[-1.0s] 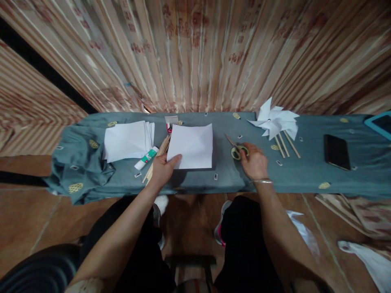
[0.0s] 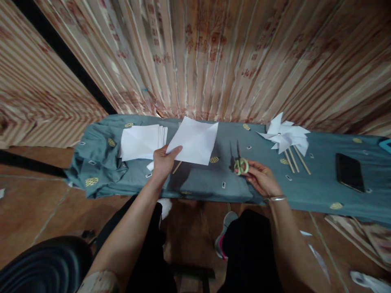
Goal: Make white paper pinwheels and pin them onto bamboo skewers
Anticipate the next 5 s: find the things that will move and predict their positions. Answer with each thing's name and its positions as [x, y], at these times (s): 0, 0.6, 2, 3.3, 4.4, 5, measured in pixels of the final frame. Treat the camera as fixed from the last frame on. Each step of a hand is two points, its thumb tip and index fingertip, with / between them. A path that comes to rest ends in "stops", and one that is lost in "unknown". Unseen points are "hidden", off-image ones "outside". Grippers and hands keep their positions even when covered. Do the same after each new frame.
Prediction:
creased white paper square: [194, 142] [183, 134] [195, 141] [194, 143] [199, 147] [201, 149]
green-handled scissors: [239, 163] [215, 177] stops
left hand: [183, 146]/[181, 145] [175, 143]/[172, 145] [184, 150]/[182, 151] [183, 151]/[181, 151] [188, 154]/[186, 154] [190, 156]/[188, 155]
right hand: [241, 167]/[242, 163] [221, 184]/[210, 175] [215, 191]/[210, 179] [214, 191]/[209, 180] [213, 188]/[209, 179] [214, 187]/[210, 180]

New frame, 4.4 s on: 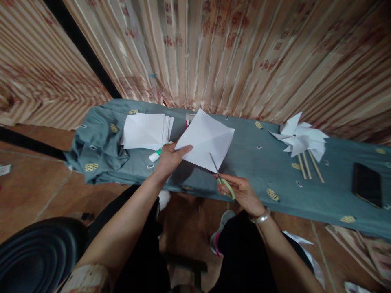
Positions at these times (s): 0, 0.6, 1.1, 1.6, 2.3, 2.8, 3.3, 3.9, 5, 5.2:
creased white paper square: [206, 141] [209, 143] [210, 145] [211, 145] [211, 146] [212, 146] [207, 148] [218, 160] [193, 133] [197, 132]
green-handled scissors: [221, 177] [221, 177] [222, 177] [222, 177] [223, 178] [222, 177] [261, 163] [248, 160] [217, 183] [214, 181]
left hand: [193, 148]/[191, 147] [196, 150]/[193, 149] [198, 151]/[195, 150] [199, 152]/[196, 150] [200, 152]/[197, 149] [199, 152]/[196, 150] [194, 153]/[190, 154] [198, 150]/[200, 151] [191, 143]/[188, 137] [194, 143]/[191, 139]

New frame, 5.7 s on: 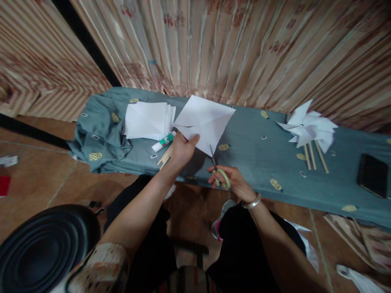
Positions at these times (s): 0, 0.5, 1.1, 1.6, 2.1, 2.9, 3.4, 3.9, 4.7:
creased white paper square: [203, 124] [204, 125] [203, 124] [203, 125] [202, 125] [209, 130] [208, 130] [212, 132] [212, 133]
left hand: [200, 135]/[196, 130] [201, 136]/[198, 133] [200, 136]/[197, 136] [200, 136]/[196, 132] [199, 136]/[196, 132] [204, 141]/[200, 136] [204, 141]/[200, 134] [207, 144]/[203, 137] [209, 145]/[203, 136]

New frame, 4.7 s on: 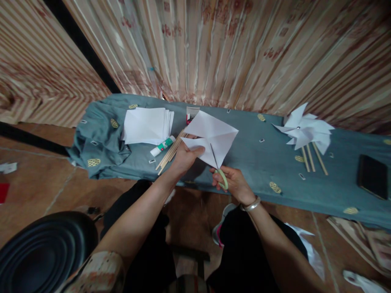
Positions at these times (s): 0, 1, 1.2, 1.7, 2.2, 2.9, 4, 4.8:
creased white paper square: [210, 138] [211, 139] [210, 139] [203, 134] [216, 156] [230, 142] [203, 118] [208, 121]
green-handled scissors: [219, 168] [219, 169] [219, 169] [224, 175] [262, 154] [264, 146] [225, 167] [217, 167]
left hand: [207, 149]/[201, 141] [208, 151]/[205, 141] [207, 151]/[204, 139] [200, 143]/[195, 136] [205, 158]/[205, 149] [200, 138]/[206, 142] [199, 131]/[193, 130] [207, 138]/[200, 129]
right hand: [210, 176]/[210, 175] [209, 174]/[210, 176] [209, 174]/[210, 176] [218, 181]/[216, 180] [252, 154]/[247, 153] [247, 147]/[253, 146] [219, 169]/[213, 167] [213, 170]/[206, 169]

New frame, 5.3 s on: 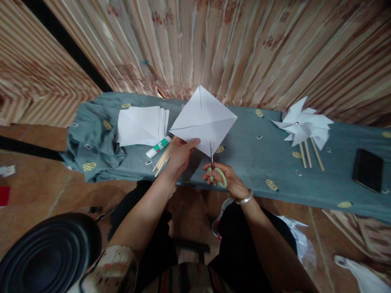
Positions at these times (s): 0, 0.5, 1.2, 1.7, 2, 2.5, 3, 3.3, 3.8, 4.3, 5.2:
creased white paper square: [203, 123] [202, 121] [201, 121] [200, 121] [199, 122] [200, 123] [208, 129] [209, 129] [209, 130] [209, 129] [213, 131]
left hand: [203, 139]/[196, 131] [202, 139]/[194, 135] [200, 139]/[193, 136] [200, 138]/[193, 134] [200, 139]/[194, 137] [201, 140]/[195, 138] [207, 145]/[201, 137] [207, 146]/[202, 139] [208, 146]/[202, 139] [207, 146]/[201, 136] [210, 148]/[206, 141]

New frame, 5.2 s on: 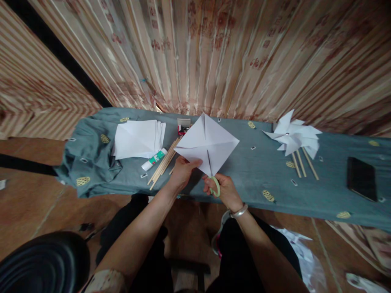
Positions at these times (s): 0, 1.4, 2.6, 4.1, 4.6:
creased white paper square: [206, 144] [190, 144] [195, 158] [190, 146] [190, 145]
green-handled scissors: [212, 176] [232, 189] [222, 168] [210, 185] [209, 185]
left hand: [205, 161]/[201, 154] [186, 157]/[182, 148] [199, 168]/[196, 160] [193, 161]/[187, 148] [192, 161]/[187, 148]
right hand: [202, 178]/[203, 183] [232, 195]/[219, 195] [212, 167]/[214, 165] [203, 191]/[202, 192] [202, 193]/[201, 192]

